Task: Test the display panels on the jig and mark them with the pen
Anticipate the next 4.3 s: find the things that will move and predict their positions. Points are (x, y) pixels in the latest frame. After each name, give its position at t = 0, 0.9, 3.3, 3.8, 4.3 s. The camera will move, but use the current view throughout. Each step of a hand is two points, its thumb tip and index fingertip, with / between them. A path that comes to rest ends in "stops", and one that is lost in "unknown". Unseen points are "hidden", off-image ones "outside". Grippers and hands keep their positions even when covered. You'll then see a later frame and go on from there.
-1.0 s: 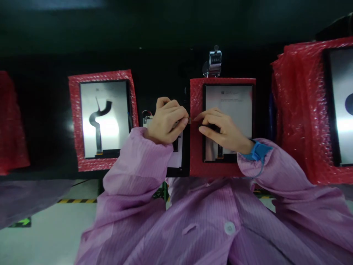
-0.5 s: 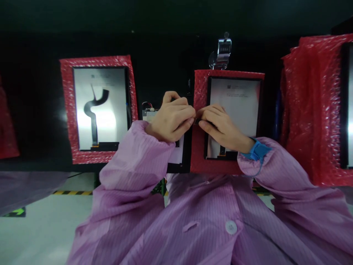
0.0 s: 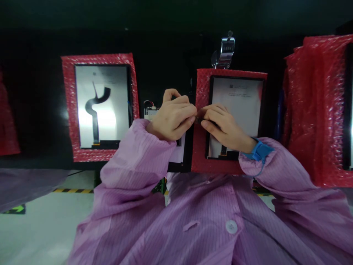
display panel with black flex cable: (236, 118) (235, 118) (242, 126) stops
left hand: (193, 117)/(192, 122) (197, 119)/(189, 124) (207, 196)/(242, 162) unknown

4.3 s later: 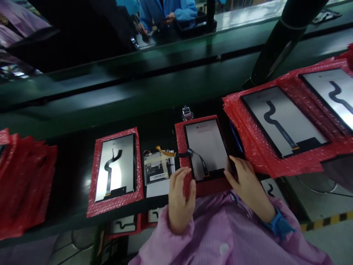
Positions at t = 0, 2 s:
display panel with black flex cable: (207, 149) (173, 150)
left hand: (192, 182)/(189, 169) (157, 154)/(162, 138)
right hand: (225, 169)/(228, 156) (180, 172)/(181, 152)

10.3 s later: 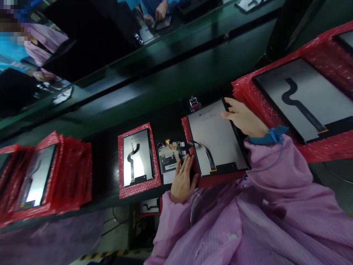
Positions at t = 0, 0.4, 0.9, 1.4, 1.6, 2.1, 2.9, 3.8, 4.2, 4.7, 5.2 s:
display panel with black flex cable: (217, 138) (213, 141) (210, 140) (210, 140) (210, 140) (210, 140) (211, 139) (138, 155) stops
red bubble wrap sleeve: (213, 149) (213, 149) (213, 149) (213, 149) (213, 149) (213, 149) (208, 142) (140, 159) (139, 162) stops
chrome tally counter: (194, 103) (194, 103) (194, 103) (194, 103) (194, 103) (194, 103) (194, 103) (193, 103) (196, 103) (223, 94) (223, 96)
orange flex cable of the test jig: (172, 146) (172, 146) (181, 143) (176, 142) (176, 142) (167, 128) stops
left hand: (196, 173)/(193, 157) (193, 170)/(194, 157) (183, 146)/(186, 147) (183, 147)/(186, 150) (183, 147)/(186, 151) (170, 150)/(156, 140) (207, 167)/(184, 150) (121, 170)/(120, 174) (116, 178)/(113, 176) (158, 169)/(155, 163) (226, 168)/(233, 164)
right hand: (222, 113)/(217, 102) (204, 127)/(204, 121) (190, 145)/(190, 149) (188, 147)/(188, 150) (187, 147)/(187, 149) (197, 121)/(196, 125) (219, 91)/(223, 99) (192, 110)/(190, 96) (198, 107)/(193, 96) (215, 113)/(216, 92) (292, 155)/(297, 148)

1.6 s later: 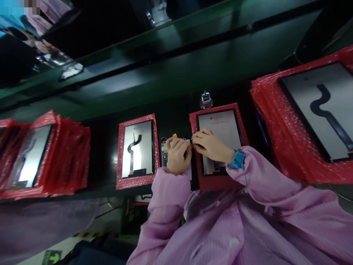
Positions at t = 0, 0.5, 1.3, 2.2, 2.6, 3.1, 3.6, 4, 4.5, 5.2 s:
display panel with black flex cable: (220, 143) (220, 143) (222, 142) (139, 147) stops
red bubble wrap sleeve: (218, 147) (218, 147) (220, 144) (141, 151) (140, 155) stops
display panel with black flex cable: (323, 110) (323, 110) (323, 110) (323, 110) (323, 110) (323, 110) (323, 110) (323, 110) (306, 144) (221, 144)
red bubble wrap sleeve: (316, 117) (316, 117) (316, 117) (316, 117) (316, 117) (316, 117) (316, 117) (320, 123) (304, 148) (217, 148)
chrome tally counter: (206, 99) (206, 99) (206, 99) (205, 99) (208, 99) (239, 94) stops
blue marker pen: (263, 130) (263, 130) (263, 130) (263, 130) (263, 130) (263, 130) (263, 130) (263, 130) (262, 126) (261, 120)
orange flex cable of the test jig: (181, 138) (174, 123) stops
left hand: (189, 146)/(191, 150) (176, 147)/(163, 135) (213, 170)/(191, 150) (120, 161)/(118, 164) (115, 168)/(111, 166) (161, 166)/(157, 158) (236, 176)/(243, 172) (309, 183)/(298, 155) (318, 169)/(302, 157) (214, 159)/(210, 153)
right hand: (193, 146)/(193, 148) (209, 119)/(206, 124) (241, 90)/(242, 99) (202, 106)/(202, 91) (210, 104)/(206, 92) (228, 113)/(233, 90) (313, 172)/(321, 166) (328, 174)/(324, 175) (286, 198)/(277, 198) (257, 139)/(254, 124)

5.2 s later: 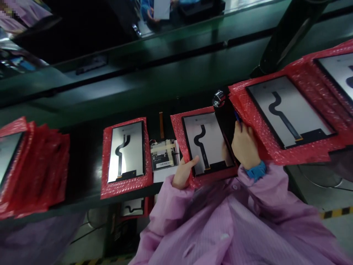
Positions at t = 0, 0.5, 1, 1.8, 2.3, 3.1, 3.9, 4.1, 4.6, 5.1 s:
blue marker pen: (238, 119) (231, 153) (228, 156) (225, 159) (314, 161) outside (238, 165) (231, 167) (219, 164) (230, 125)
blue pen cap: hidden (214, 164) (203, 184) (199, 170) (198, 170) (197, 170) (217, 180) (215, 181) hidden hidden
left hand: (201, 155)/(198, 151) (213, 170)/(212, 162) (203, 181)/(202, 197) (199, 173)/(201, 169) (197, 173)/(199, 166) (196, 173)/(199, 169) (216, 182)/(223, 181) (212, 181)/(212, 167) (202, 176)/(200, 158) (177, 163)/(167, 155)
right hand: (236, 135)/(233, 123) (224, 154)/(226, 153) unknown

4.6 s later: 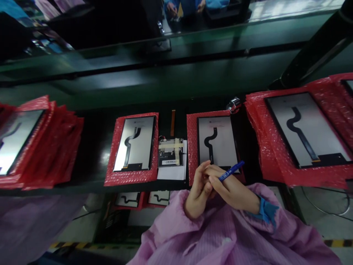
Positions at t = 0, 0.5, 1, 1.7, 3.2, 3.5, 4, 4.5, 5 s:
blue marker pen: (229, 173) (245, 134) (242, 127) stops
orange flex cable of the test jig: (173, 123) (173, 123) (173, 123) (170, 118) (179, 124) (180, 124) (182, 125) (183, 125) (184, 128)
left hand: (210, 181)/(208, 163) (184, 164)/(176, 154) (180, 158)/(171, 149) (172, 118)/(163, 109) (181, 121)/(181, 125) (182, 123)/(182, 127) (183, 124)/(185, 125) (183, 124)/(183, 127) (185, 128)/(186, 131)
right hand: (208, 176)/(205, 186) (234, 137)/(231, 139) (213, 138)/(215, 126) (206, 146)/(203, 131) (207, 144)/(203, 130) (208, 143)/(204, 129) (206, 149)/(205, 130) (211, 145)/(204, 130) (207, 137)/(217, 116)

